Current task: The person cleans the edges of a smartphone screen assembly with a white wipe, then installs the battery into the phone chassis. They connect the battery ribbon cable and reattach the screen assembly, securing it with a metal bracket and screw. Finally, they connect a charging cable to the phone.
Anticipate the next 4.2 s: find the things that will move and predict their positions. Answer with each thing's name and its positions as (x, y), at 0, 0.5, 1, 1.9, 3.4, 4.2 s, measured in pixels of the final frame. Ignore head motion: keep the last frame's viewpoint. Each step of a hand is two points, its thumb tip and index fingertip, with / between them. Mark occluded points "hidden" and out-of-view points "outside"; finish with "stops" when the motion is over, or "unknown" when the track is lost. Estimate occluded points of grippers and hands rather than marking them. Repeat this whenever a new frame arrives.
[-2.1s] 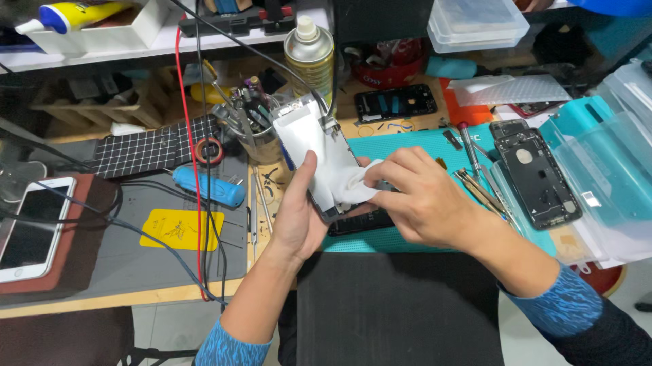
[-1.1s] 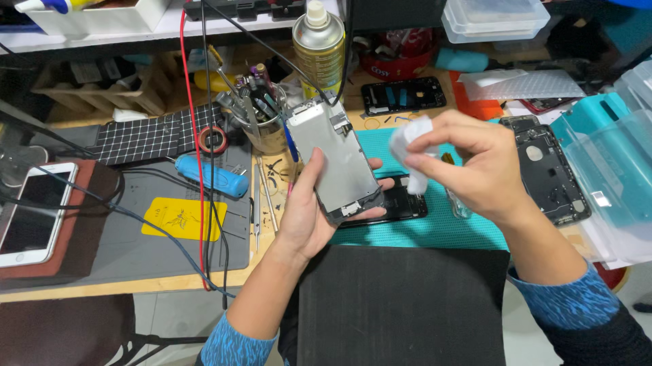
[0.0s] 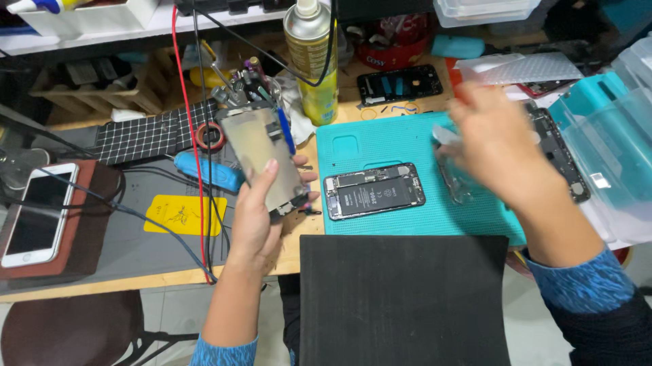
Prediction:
smartphone screen assembly: (265, 161) (266, 166) (277, 161) (287, 146) (299, 133) (242, 137)
phone chassis with battery: (374, 191) (372, 187) (380, 155) (387, 124) (382, 186) (389, 174)
left hand: (271, 162)/(291, 154) (268, 161)/(290, 156) (289, 166)/(302, 154) (347, 179)/(315, 126) (305, 192)/(354, 128) (277, 172)/(280, 141)
right hand: (437, 161)/(437, 133) (408, 208)/(389, 155) (432, 211)/(415, 135) (403, 180)/(372, 147) (422, 221)/(406, 132) (411, 205)/(400, 144)

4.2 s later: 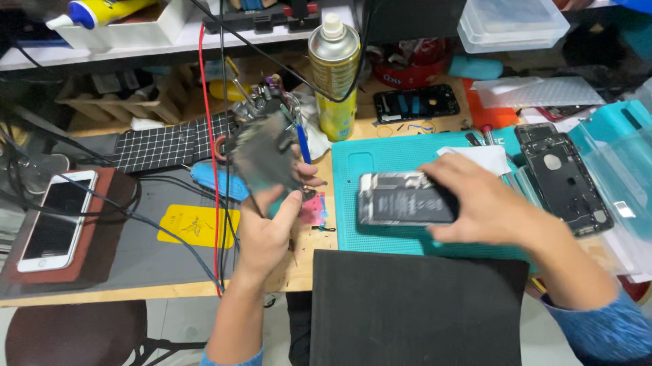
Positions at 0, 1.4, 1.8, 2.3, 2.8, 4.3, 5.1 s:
smartphone screen assembly: (265, 158) (369, 143) (389, 158) (398, 150) (389, 154) (377, 168) (380, 166)
phone chassis with battery: (410, 199) (397, 220) stops
left hand: (297, 193)/(301, 162) (345, 165)/(366, 142) (377, 182)/(385, 147) (391, 173)/(395, 141) (385, 174)/(390, 142) (378, 195)/(371, 146) (381, 195)/(375, 148)
right hand: (430, 230)/(420, 168) (366, 199)/(360, 186) (370, 205)/(369, 197) (377, 207)/(369, 197) (379, 212)/(370, 200) (382, 225)/(387, 216) (384, 218)/(383, 205)

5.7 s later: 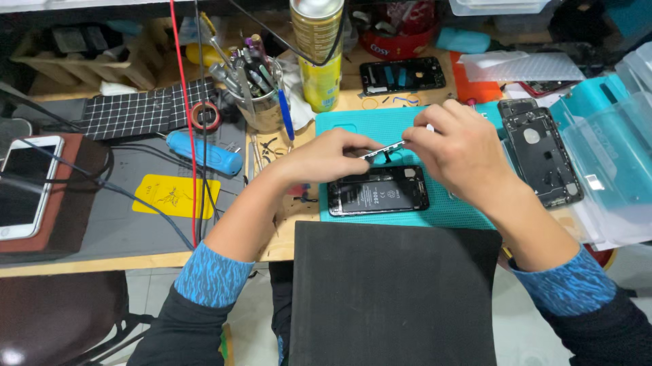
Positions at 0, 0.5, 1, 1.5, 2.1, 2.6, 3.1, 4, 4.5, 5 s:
smartphone screen assembly: (385, 151) (377, 146) (374, 144) (375, 142) (372, 140) (373, 140) (376, 141) (378, 145) stops
left hand: (364, 168)/(384, 151) (346, 156)/(353, 143) (346, 152)/(351, 136) (350, 150)/(356, 136) (348, 147)/(352, 131) (347, 148)/(352, 133) (349, 151)/(355, 136) (351, 153)/(356, 137) stops
right hand: (409, 146)/(410, 136) (432, 135)/(423, 125) (402, 182)/(388, 165) (404, 184)/(390, 164) (403, 175)/(391, 157) (403, 176)/(392, 158) (401, 181)/(394, 169) stops

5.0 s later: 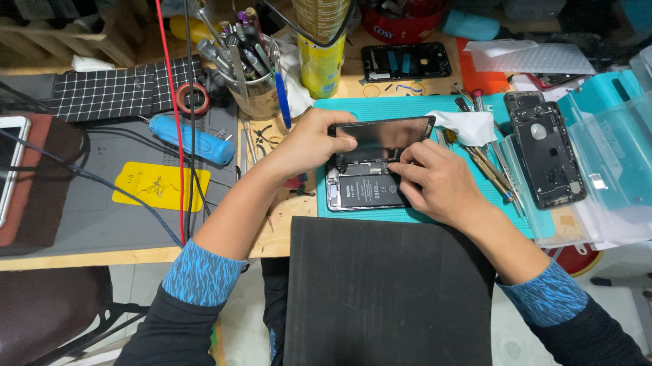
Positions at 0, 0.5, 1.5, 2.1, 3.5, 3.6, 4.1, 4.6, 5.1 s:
smartphone screen assembly: (382, 138) (382, 138) (384, 136) (384, 136) (385, 138) (385, 138) (385, 139) (384, 156) (382, 184)
left hand: (353, 145)/(359, 131) (353, 147)/(358, 134) (355, 144)/(361, 128) (354, 144)/(362, 131) (357, 146)/(364, 134) (356, 147)/(364, 135) (356, 147)/(365, 135) (353, 160)/(368, 147) (357, 216)/(373, 163)
right hand: (403, 179)/(394, 167) (400, 184)/(390, 171) (403, 183)/(394, 169) (405, 178)/(394, 166) (407, 188)/(393, 168) (401, 189)/(389, 171) (397, 187)/(386, 173) (402, 191)/(392, 176) (403, 215)/(384, 156)

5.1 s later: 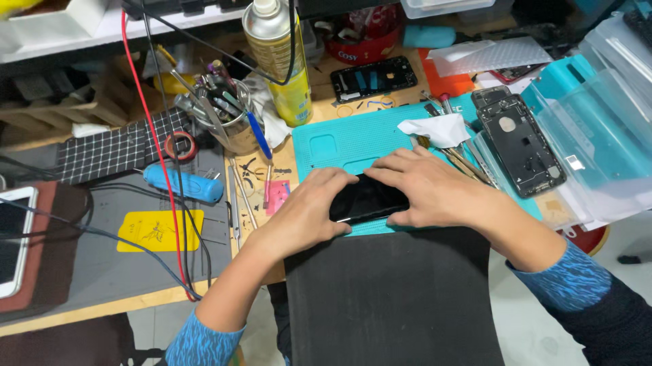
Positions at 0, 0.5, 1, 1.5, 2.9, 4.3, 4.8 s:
smartphone screen assembly: (367, 197) (362, 195) (341, 154) (344, 158) (344, 153) (338, 164) (337, 161)
phone chassis with battery: (368, 203) (363, 199) (339, 158) (342, 160) (340, 157) (334, 167) (333, 165)
left hand: (348, 231)/(354, 179) (346, 226)/(348, 158) (339, 163)/(331, 122) (343, 160)/(332, 125) (346, 174)/(335, 129) (341, 202)/(322, 128) (340, 186)/(323, 125)
right hand: (392, 225)/(364, 170) (386, 223)/(359, 161) (357, 192)/(361, 130) (355, 186)/(354, 140) (354, 197)/(359, 130) (352, 213)/(367, 130) (352, 208)/(364, 132)

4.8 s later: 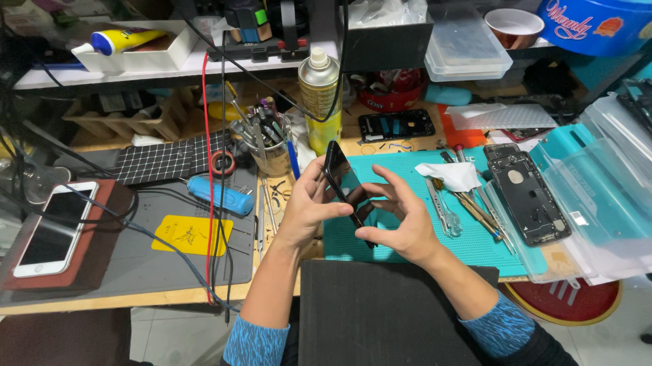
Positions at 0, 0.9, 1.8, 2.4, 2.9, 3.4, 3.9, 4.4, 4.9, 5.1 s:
smartphone screen assembly: (350, 190) (364, 183) (347, 202) (367, 216) (371, 218) (367, 195) (371, 191) (376, 188) (372, 192) (373, 193)
phone chassis with battery: (346, 193) (345, 200) (346, 207) (367, 221) (371, 232) stops
left hand: (351, 212)/(341, 157) (337, 202)/(341, 163) (340, 237)/(332, 158) (342, 240)/(326, 172) (345, 236)/(351, 194) (339, 201)/(341, 195) stops
right hand: (359, 234)/(377, 167) (382, 216)/(383, 169) (362, 246)/(379, 174) (389, 249)/(372, 188) (388, 241)/(372, 193) (389, 190)/(383, 181) (386, 191)/(384, 167) (355, 207)/(360, 200) (462, 189)/(463, 181) (439, 205)/(444, 200)

